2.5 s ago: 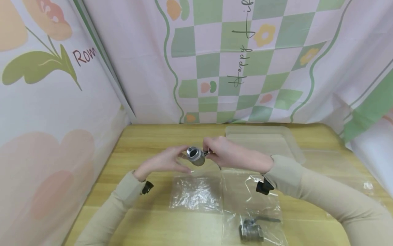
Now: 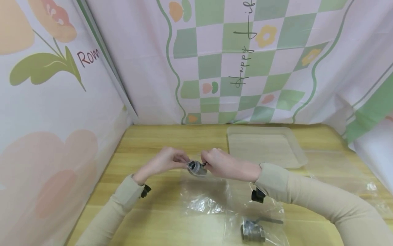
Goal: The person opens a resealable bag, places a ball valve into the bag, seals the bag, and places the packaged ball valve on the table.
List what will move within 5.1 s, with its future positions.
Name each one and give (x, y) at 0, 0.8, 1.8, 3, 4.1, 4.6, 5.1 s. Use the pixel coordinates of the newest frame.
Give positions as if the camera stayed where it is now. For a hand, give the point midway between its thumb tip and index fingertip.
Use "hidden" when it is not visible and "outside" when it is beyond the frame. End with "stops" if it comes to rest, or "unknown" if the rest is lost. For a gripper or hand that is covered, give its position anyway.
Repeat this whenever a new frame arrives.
metal ball valve with blue handle: (198, 168) (200, 181) (200, 188) stops
clear resealable plastic bag: (204, 190) (208, 193) (207, 190) (204, 167) stops
left hand: (197, 165) (198, 163) (195, 161) (187, 140) (192, 143) (198, 145) (201, 147)
right hand: (214, 165) (215, 171) (241, 170) (240, 141) (236, 143) (233, 144) (231, 144)

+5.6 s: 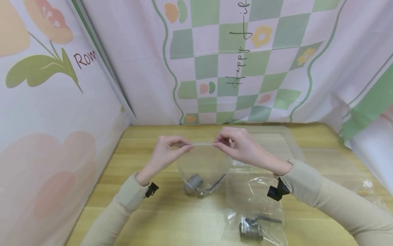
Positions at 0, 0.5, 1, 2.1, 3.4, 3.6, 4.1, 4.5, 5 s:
metal ball valve with blue handle: (197, 185) (198, 186) (198, 186) (197, 186) (196, 183) (196, 184) (193, 191) (189, 200) (190, 193)
clear resealable plastic bag: (203, 169) (204, 170) (203, 170) (202, 170) (202, 167) (201, 167) (198, 173) (194, 176) (194, 166)
left hand: (201, 147) (206, 147) (208, 148) (191, 150) (187, 144) (183, 146) (177, 153) (173, 150) (176, 135)
right hand: (223, 146) (216, 147) (213, 147) (235, 146) (229, 161) (226, 161) (225, 174) (222, 175) (220, 161)

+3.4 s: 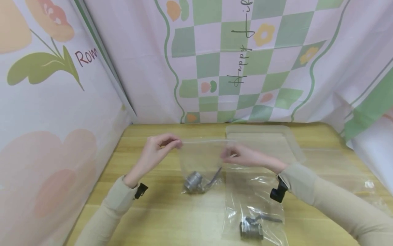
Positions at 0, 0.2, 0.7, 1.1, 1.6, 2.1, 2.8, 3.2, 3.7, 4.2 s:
metal ball valve with blue handle: (197, 182) (197, 183) (194, 190) (190, 199) (191, 192) (189, 187) (188, 180) stops
clear resealable plastic bag: (203, 166) (202, 166) (199, 172) (195, 176) (195, 165) (194, 162) stops
left hand: (189, 143) (185, 145) (178, 152) (174, 149) (177, 134) (179, 131) (183, 132) stops
right hand: (230, 160) (228, 161) (226, 174) (223, 174) (221, 161) (221, 158) (221, 155) (222, 157) (221, 153) unknown

